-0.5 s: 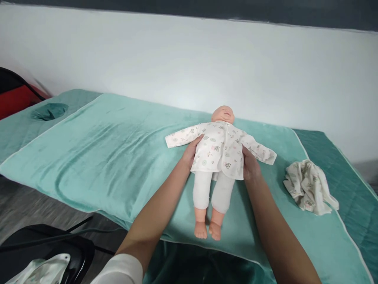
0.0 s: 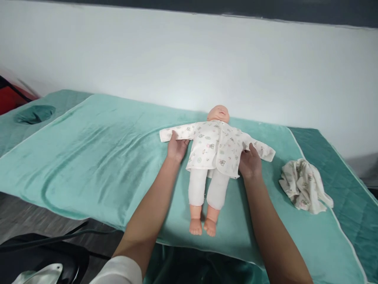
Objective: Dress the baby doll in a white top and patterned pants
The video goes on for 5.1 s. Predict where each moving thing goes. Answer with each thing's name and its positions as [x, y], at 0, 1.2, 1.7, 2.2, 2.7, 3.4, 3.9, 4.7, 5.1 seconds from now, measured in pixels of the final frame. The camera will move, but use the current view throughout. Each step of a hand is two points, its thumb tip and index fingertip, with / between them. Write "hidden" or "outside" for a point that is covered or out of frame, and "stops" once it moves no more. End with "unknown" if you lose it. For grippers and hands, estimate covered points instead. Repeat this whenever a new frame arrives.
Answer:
patterned baby pants: [304, 186] [304, 186] [304, 186] [304, 186] [304, 186] [309, 186] [294, 197] [301, 257] outside
left hand: [174, 130]/[182, 126] [160, 135]/[154, 131] [184, 168]/[186, 159] [198, 182]/[198, 160] [193, 178]/[194, 166] [189, 178]/[190, 171] [215, 237]/[216, 225] [225, 242]/[228, 219] outside/[241, 256]
right hand: [249, 144]/[244, 140] [269, 161]/[286, 154] [233, 180]/[235, 175] [241, 180]/[244, 177] [245, 182]/[249, 173] [292, 201]/[300, 188] [284, 199]/[281, 193] [294, 207]/[293, 205] [301, 223]/[293, 152]

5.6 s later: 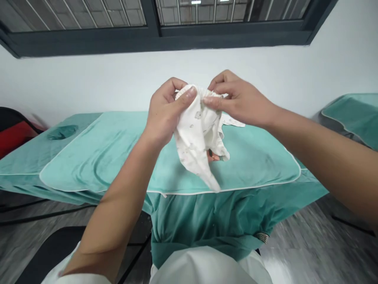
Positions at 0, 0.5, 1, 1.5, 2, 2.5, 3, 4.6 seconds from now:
patterned baby pants: [200, 133] [215, 146] [208, 151] [205, 153] [208, 144] [209, 139] [211, 159] [211, 149]
left hand: [192, 86]/[187, 95] [200, 87]/[194, 99] [210, 120]/[207, 121] [213, 132]/[213, 127] [207, 130]/[210, 124] [208, 125]/[215, 131] [214, 150]/[215, 150] [215, 130]/[213, 133]
right hand: [205, 103]/[220, 102] [203, 101]/[219, 112] [212, 101]/[210, 116] [213, 103]/[207, 118] [215, 108]/[208, 116] [216, 116]/[211, 117] [218, 151]/[215, 152] [222, 137]/[217, 135]

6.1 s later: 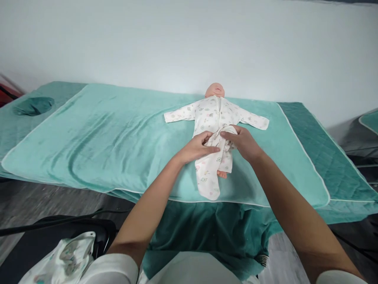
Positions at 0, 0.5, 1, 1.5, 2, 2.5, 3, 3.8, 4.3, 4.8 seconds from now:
patterned baby pants: [214, 158] [211, 158] [210, 156] [216, 151] [220, 162] [221, 170] [214, 172] [208, 167] [209, 159] [210, 157]
left hand: [220, 146]/[217, 140] [211, 129]/[210, 131] [211, 130]/[209, 130] [213, 134]/[212, 130] [219, 163]/[214, 162] [215, 180]/[213, 181] [201, 174]/[199, 174] [194, 151]/[195, 150] [193, 146]/[190, 147] [194, 148]/[194, 155]
right hand: [220, 134]/[223, 137] [211, 144]/[211, 142] [209, 151]/[208, 147] [212, 139]/[210, 135] [215, 150]/[213, 150] [217, 155]/[215, 156] [212, 161]/[217, 162] [209, 161]/[209, 159] [211, 148]/[212, 148] [212, 146]/[216, 147]

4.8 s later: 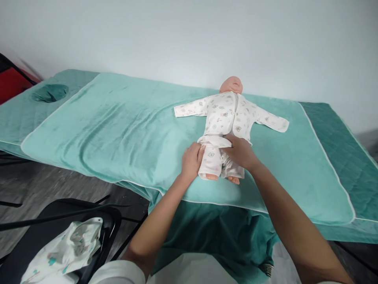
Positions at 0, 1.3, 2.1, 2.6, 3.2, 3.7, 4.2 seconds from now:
left hand: [204, 147]/[203, 154] [209, 133]/[209, 135] [219, 125]/[221, 123] [219, 110]/[217, 115] [179, 120]/[179, 121] [179, 124]/[178, 122] [180, 128]/[179, 125]
right hand: [224, 146]/[228, 147] [237, 142]/[235, 139] [259, 122]/[260, 125] [271, 143]/[275, 139] [279, 140]/[282, 138] [280, 143]/[283, 138] [275, 147]/[278, 141]

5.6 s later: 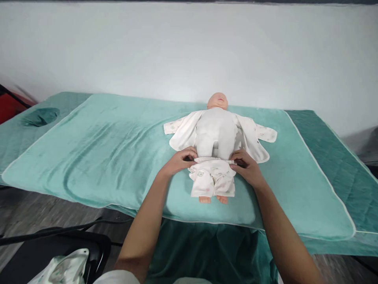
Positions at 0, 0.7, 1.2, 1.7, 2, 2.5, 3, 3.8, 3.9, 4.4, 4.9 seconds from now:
patterned baby pants: [213, 176] [213, 170] [214, 161] stops
left hand: [199, 164]/[197, 162] [198, 148]/[193, 151] [196, 131]/[194, 132] [194, 133]/[192, 134] [195, 134]/[193, 134] [196, 133]/[194, 135] [207, 132]/[207, 132] [205, 133]/[207, 127] [205, 133]/[207, 128] [198, 132]/[200, 129] [203, 131]/[204, 125]
right hand: [229, 166]/[230, 162] [231, 154]/[235, 156] [233, 130]/[236, 134] [231, 143]/[232, 141] [230, 146]/[232, 144] [233, 136]/[235, 137] [227, 139]/[230, 134] [233, 137]/[232, 132] [233, 136]/[232, 132] [234, 136]/[235, 133] [232, 138]/[231, 132]

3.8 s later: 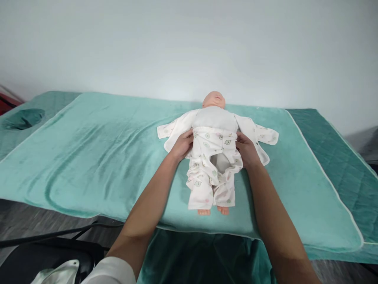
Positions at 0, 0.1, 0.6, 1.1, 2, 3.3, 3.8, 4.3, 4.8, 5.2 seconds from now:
left hand: [201, 136]/[203, 130] [201, 137]/[203, 130] [194, 135]/[196, 131] [199, 134]/[200, 128] [197, 133]/[193, 136] [197, 133]/[194, 137] [197, 118]/[194, 121] [200, 115]/[198, 119] [204, 113]/[201, 116] [204, 111]/[199, 115]
right hand: [231, 141]/[230, 135] [231, 140]/[230, 135] [233, 139]/[233, 135] [230, 142]/[229, 135] [228, 141]/[232, 139] [229, 141]/[232, 143] [227, 121]/[228, 126] [223, 120]/[227, 124] [221, 115]/[225, 120] [219, 113]/[221, 117]

